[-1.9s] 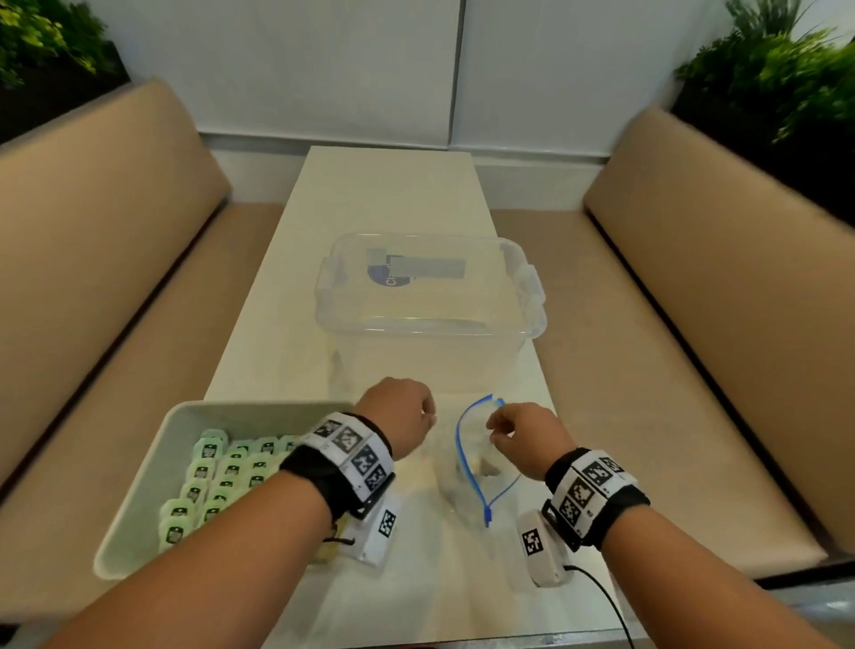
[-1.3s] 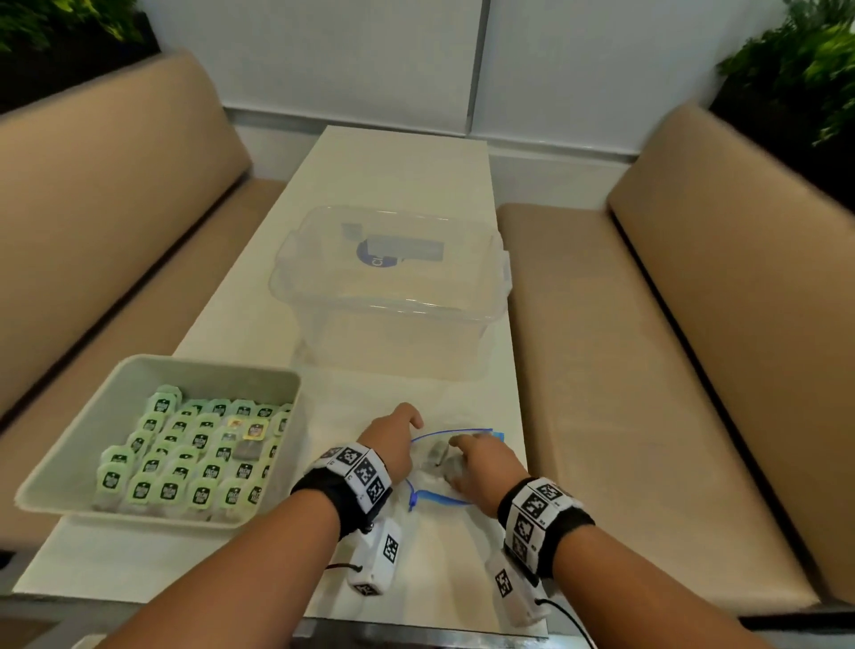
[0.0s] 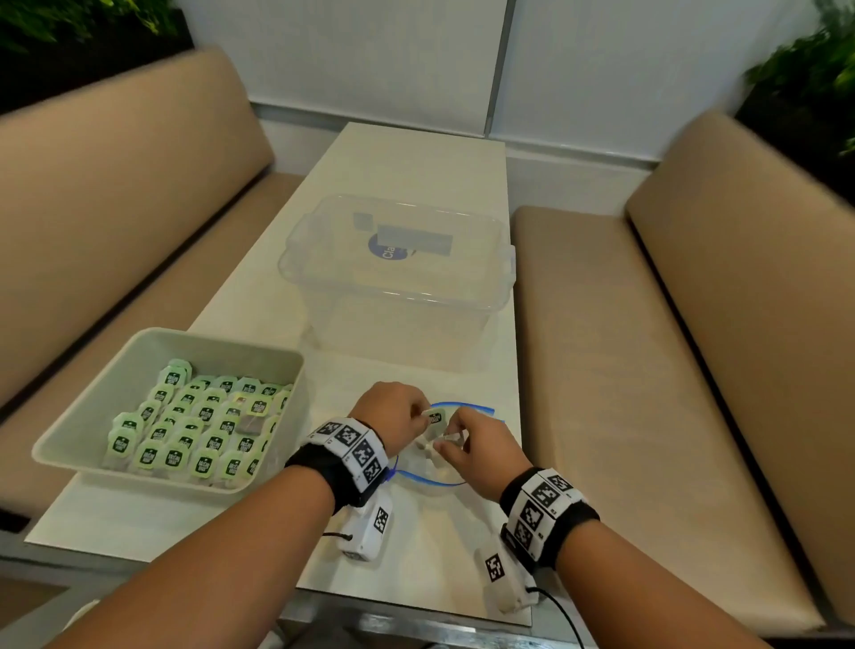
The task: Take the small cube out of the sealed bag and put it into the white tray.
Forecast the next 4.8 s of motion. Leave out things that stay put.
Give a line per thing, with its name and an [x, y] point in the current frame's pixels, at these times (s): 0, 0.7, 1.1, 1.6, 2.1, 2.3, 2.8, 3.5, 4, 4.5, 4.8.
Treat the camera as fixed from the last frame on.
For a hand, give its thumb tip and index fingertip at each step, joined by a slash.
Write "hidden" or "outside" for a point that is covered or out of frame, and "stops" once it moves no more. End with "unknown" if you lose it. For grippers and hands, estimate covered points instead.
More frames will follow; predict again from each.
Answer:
clear zip bag with blue seal: [440, 452] [429, 425] [429, 425] [429, 425] [429, 425] [429, 425] [429, 425] [429, 425] [440, 454] [446, 450] [447, 447]
small pale green cube with black label: [436, 420] [327, 362] [229, 387] [238, 421] [212, 412] [212, 412] hidden hidden hidden hidden hidden
small pale green cube with black label: hidden hidden [353, 374] [303, 356] [271, 348] [267, 341] [217, 426] hidden hidden hidden hidden
left hand: [428, 414]/[425, 414] [324, 351]/[328, 354] [231, 381]/[242, 376] [238, 418]/[246, 412] [271, 330]/[272, 332] [258, 325]/[261, 327] [217, 412]/[228, 412] [310, 382]/[307, 373] [424, 466]/[408, 443] [418, 443]/[435, 418] [420, 440]/[430, 413]
right hand: [437, 441]/[452, 440] [407, 412]/[411, 406] [354, 386]/[355, 358] [312, 343]/[305, 344] [276, 340]/[284, 335] [265, 353]/[268, 352] [290, 382]/[311, 359] [360, 371]/[362, 366] [445, 459]/[440, 445] [445, 468]/[451, 461] [450, 456]/[446, 453]

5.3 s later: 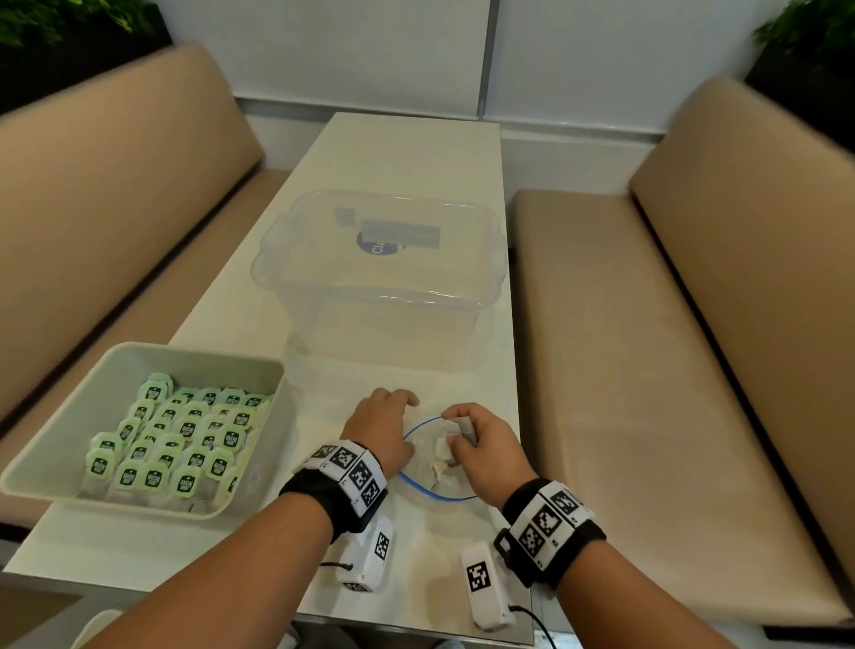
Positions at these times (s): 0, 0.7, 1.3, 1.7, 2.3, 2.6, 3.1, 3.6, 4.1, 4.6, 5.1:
clear zip bag with blue seal: [438, 462] [363, 431] stops
small pale green cube with black label: hidden [441, 470] [370, 380] [263, 352] [181, 342] [191, 361] [194, 483] [200, 479] stops
small pale green cube with black label: [448, 446] [488, 423] [412, 381] [338, 382] [209, 385] [227, 400] [255, 390] [255, 388] [225, 396] [190, 386] [193, 362]
left hand: [410, 441]/[417, 403] [444, 466]/[434, 455] [371, 376]/[373, 366] [256, 362]/[274, 341] [169, 337]/[190, 325] [170, 359]/[179, 354] [186, 480]/[212, 462] [219, 437]/[211, 419] [206, 378]/[203, 372] [180, 374]/[194, 372] [191, 365]/[180, 369]
right hand: [456, 436]/[442, 420] [499, 429]/[481, 410] [370, 384]/[381, 374] [278, 355]/[278, 367] [181, 345]/[186, 362] [206, 358]/[202, 377] [252, 386]/[250, 373] [251, 385]/[255, 372] [246, 381]/[237, 381] [228, 379]/[221, 388] [205, 359]/[201, 370]

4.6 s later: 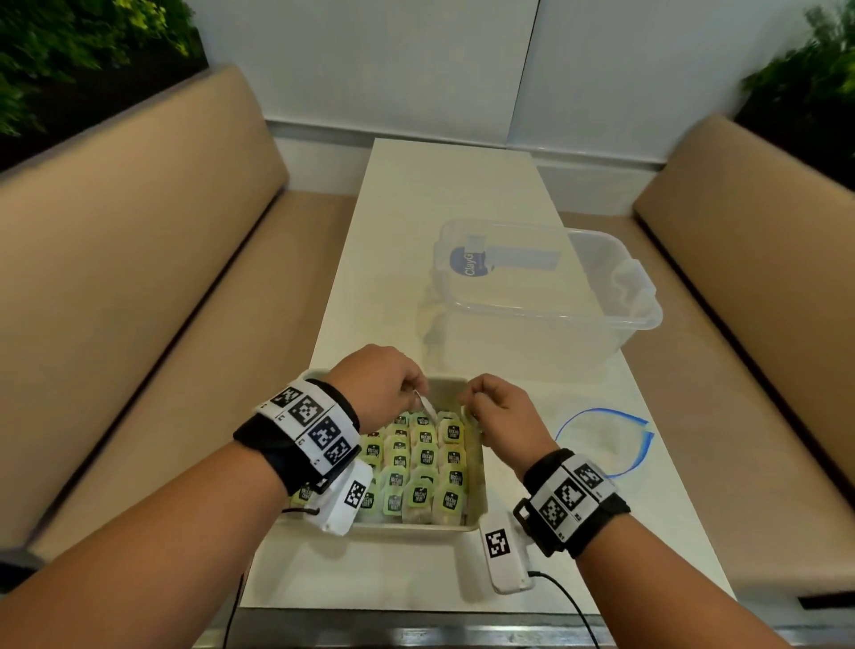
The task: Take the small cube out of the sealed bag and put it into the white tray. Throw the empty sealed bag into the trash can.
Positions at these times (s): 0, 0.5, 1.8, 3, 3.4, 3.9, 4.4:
clear zip bag with blue seal: [604, 442] [604, 442] [604, 442] [604, 442] [604, 442] [609, 446] [665, 344]
small pale green cube with black label: [427, 407] [426, 384] [428, 380] hidden hidden hidden hidden
left hand: [419, 395]/[426, 393] [421, 387]/[411, 391] [427, 371]/[428, 371] [392, 447]/[371, 438] [543, 379]/[535, 367] [576, 477]/[551, 462] [637, 353]/[608, 304]
right hand: [466, 397]/[461, 407] [442, 380]/[439, 390] [432, 380]/[433, 377] [473, 413]/[476, 377] [606, 416]/[588, 392] [621, 471]/[610, 453] [659, 359]/[621, 346]

